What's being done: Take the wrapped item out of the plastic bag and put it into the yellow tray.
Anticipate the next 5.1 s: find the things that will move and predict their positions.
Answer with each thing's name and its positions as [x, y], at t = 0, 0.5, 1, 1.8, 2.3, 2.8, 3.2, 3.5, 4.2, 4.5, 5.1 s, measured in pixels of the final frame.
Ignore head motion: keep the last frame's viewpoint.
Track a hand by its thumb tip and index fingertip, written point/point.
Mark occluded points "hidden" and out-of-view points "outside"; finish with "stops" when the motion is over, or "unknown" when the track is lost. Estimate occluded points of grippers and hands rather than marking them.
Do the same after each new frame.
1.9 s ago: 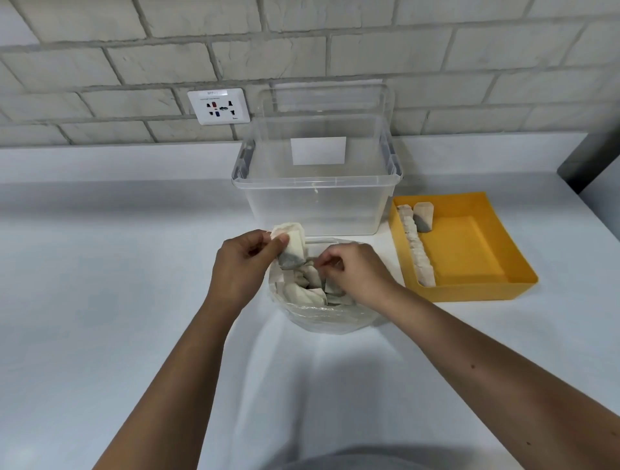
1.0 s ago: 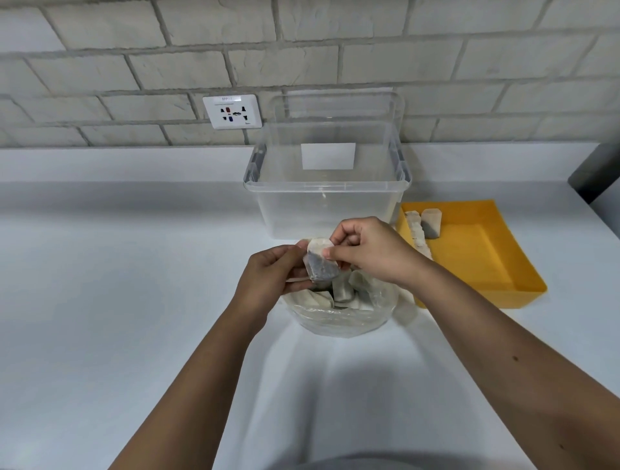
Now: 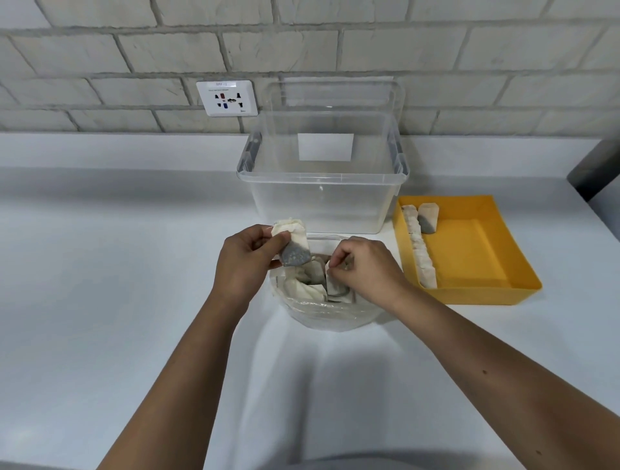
stack of white tea bags: [292, 240] [319, 229] [397, 239] [402, 239] [414, 239] [420, 238] [414, 244] [413, 244] [411, 240] [420, 242] [425, 243]
white tea bag: [294, 245] [322, 235] [399, 243] [404, 244] [419, 241] [445, 236] [444, 242] [431, 230] [441, 219] hidden hidden
white tea bag: [335, 279] [337, 276] [455, 239] [429, 223] [454, 205] [454, 205] [454, 205] hidden hidden hidden hidden
left hand: [284, 234]/[286, 238] [312, 225]/[314, 228] [391, 230]/[394, 235] [397, 231]/[393, 238] [410, 232]/[402, 239] [413, 231]/[415, 235] [409, 234]/[406, 241] [409, 234]/[402, 243] [405, 232]/[408, 235] [413, 234]/[416, 238] [423, 238]/[415, 238]
right hand: [329, 269]/[332, 266] [338, 271]/[345, 269] [458, 234]/[459, 225] [431, 219]/[437, 217] [429, 229]/[433, 221] [451, 228]/[458, 229] [446, 236]/[454, 236] [436, 224]/[441, 224] [440, 215]/[435, 217] [437, 232]/[438, 225] [440, 227]/[444, 225]

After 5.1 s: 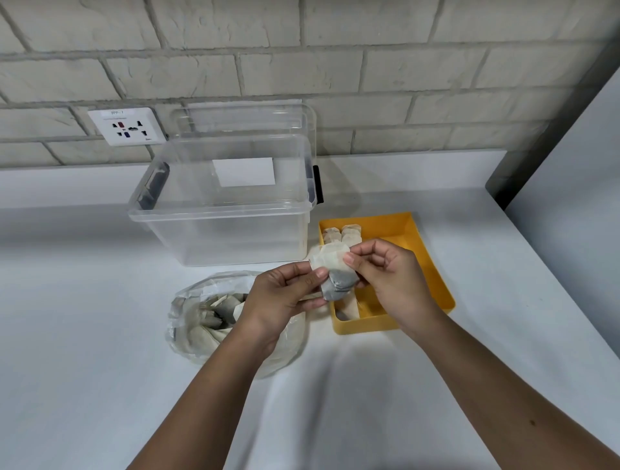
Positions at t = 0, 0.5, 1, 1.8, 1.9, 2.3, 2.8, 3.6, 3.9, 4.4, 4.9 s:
stack of white tea bags: [330, 275] [332, 276] [331, 282] [322, 276] [322, 277] [324, 273] [317, 269] [319, 274] [327, 269] [323, 268] [324, 273]
white tea bag: [336, 265] [338, 266] [339, 274] [355, 254] [353, 252] [354, 255] hidden hidden hidden hidden hidden
white tea bag: hidden hidden hidden hidden hidden hidden [366, 252] [353, 259] [353, 257] [353, 254] hidden
white tea bag: hidden hidden hidden hidden hidden hidden hidden hidden [332, 272] [374, 279] [357, 265]
left hand: [324, 272]/[324, 269] [324, 270]/[328, 271] [320, 268]/[326, 274] [310, 268]/[318, 273] [311, 269]/[318, 274] [313, 265]/[321, 272] [311, 260]/[317, 266] [316, 262]/[317, 270] [326, 261]/[325, 266] [313, 257]/[322, 263] [315, 262]/[320, 263]
right hand: [344, 257]/[347, 255] [348, 254]/[347, 250] [346, 259]/[344, 257] [361, 244]/[363, 245] [359, 240]/[362, 240] [337, 237]/[342, 239] [371, 246]/[376, 241] [351, 250]/[366, 240] [335, 274]/[340, 264] [376, 276]/[382, 273] [356, 261]/[365, 259]

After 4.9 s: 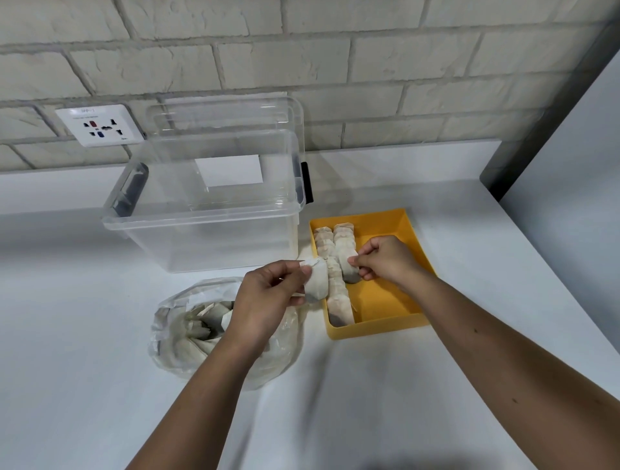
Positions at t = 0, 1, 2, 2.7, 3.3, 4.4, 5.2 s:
stack of white tea bags: [315, 279] [352, 273] hidden [345, 282] stops
bunch of white tea bags: hidden hidden hidden hidden [169, 304] [184, 313] [184, 315]
left hand: [305, 267]/[311, 267] [318, 268]/[310, 262] [228, 261]/[231, 259] [230, 315]/[225, 317] [160, 296]/[166, 298] [173, 308]/[178, 305] [174, 303]/[185, 302]
right hand: [349, 261]/[359, 259] [352, 272]/[360, 270] [296, 301]/[304, 281] [252, 342]/[255, 325] [214, 342]/[225, 337] [221, 305]/[215, 303] [212, 315]/[214, 308]

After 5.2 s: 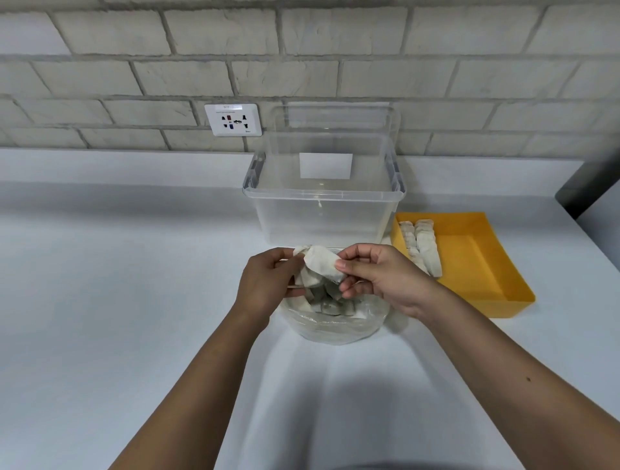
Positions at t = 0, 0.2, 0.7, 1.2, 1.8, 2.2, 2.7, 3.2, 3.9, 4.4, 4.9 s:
bunch of white tea bags: [306, 268] [311, 267] [314, 266] [330, 286] [329, 279] [317, 258] [287, 244] [289, 252] [301, 259] [307, 261] [297, 255]
white tea bag: [325, 263] [333, 244] [332, 256] [332, 260] [328, 248] [322, 255] hidden hidden hidden hidden hidden
white tea bag: hidden hidden hidden hidden hidden hidden hidden [322, 280] [318, 253] [319, 257] [302, 253]
left hand: [300, 258]/[306, 258] [301, 260]/[306, 262] [302, 261]/[315, 262] [321, 265]/[332, 269] [320, 268]/[328, 271] [304, 253]/[310, 254] [284, 241]/[285, 241] [283, 247]/[287, 249] [299, 250]/[307, 255] [305, 250]/[313, 265] [291, 253]/[292, 253]
right hand: [336, 268]/[335, 264] [340, 257]/[339, 253] [345, 260]/[345, 257] [342, 257]/[340, 254] [340, 246]/[339, 246] [326, 266]/[328, 266] [316, 287]/[310, 286] [334, 274]/[336, 270] [328, 261]/[330, 263] [321, 268]/[323, 274] [302, 313]/[307, 313]

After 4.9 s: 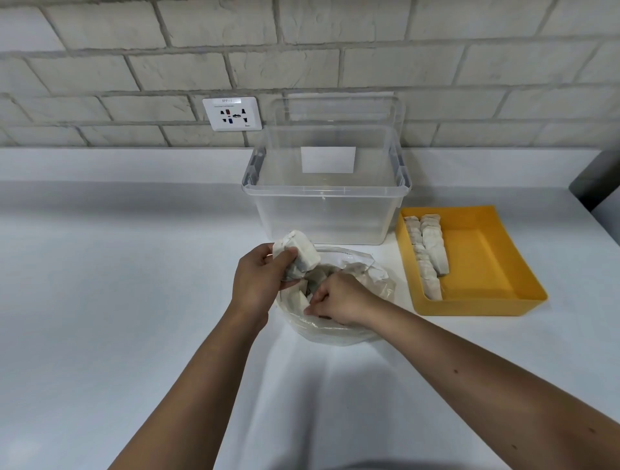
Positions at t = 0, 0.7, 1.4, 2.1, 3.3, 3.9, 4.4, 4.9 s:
bunch of white tea bags: [297, 254] [328, 258] [404, 258] [408, 259] [414, 260] [423, 251] stops
white tea bag: [303, 251] [332, 255] [410, 257] [413, 258] [418, 262] [447, 253] [456, 285] [449, 276]
white tea bag: [302, 302] [366, 270] [470, 277] [449, 257] [444, 265] [475, 260] [475, 260] hidden
left hand: [291, 251]/[293, 252] [327, 254]/[330, 256] [401, 251]/[402, 251] [404, 250]/[406, 250] [411, 253]/[412, 253] [425, 245]/[428, 248] [421, 249]/[422, 250] [419, 249]/[422, 249]
right hand: [304, 312]/[309, 312] [371, 264]/[366, 259] [473, 265]/[461, 271] [432, 239]/[441, 234] [439, 258]/[446, 256] [455, 243]/[463, 241] [453, 278]/[459, 274] [442, 251]/[449, 239]

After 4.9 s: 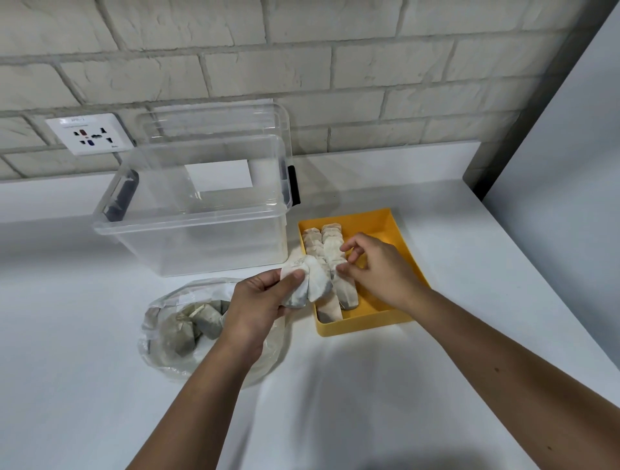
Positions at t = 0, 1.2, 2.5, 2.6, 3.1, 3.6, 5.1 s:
bunch of white tea bags: [307, 279] [298, 282] [300, 282] [308, 280] [357, 297] [354, 302] [345, 308]
left hand: [301, 273]/[306, 271] [297, 275]/[299, 272] [298, 266]/[305, 271] [305, 269]/[307, 275] [306, 282]/[304, 280] [303, 279]/[304, 279] [163, 350]/[177, 308]
right hand: [336, 266]/[342, 252] [343, 285]/[350, 279] [347, 298]/[355, 282] [340, 288]/[344, 270] [357, 308]/[367, 302] [351, 296]/[360, 279] [194, 343]/[196, 331]

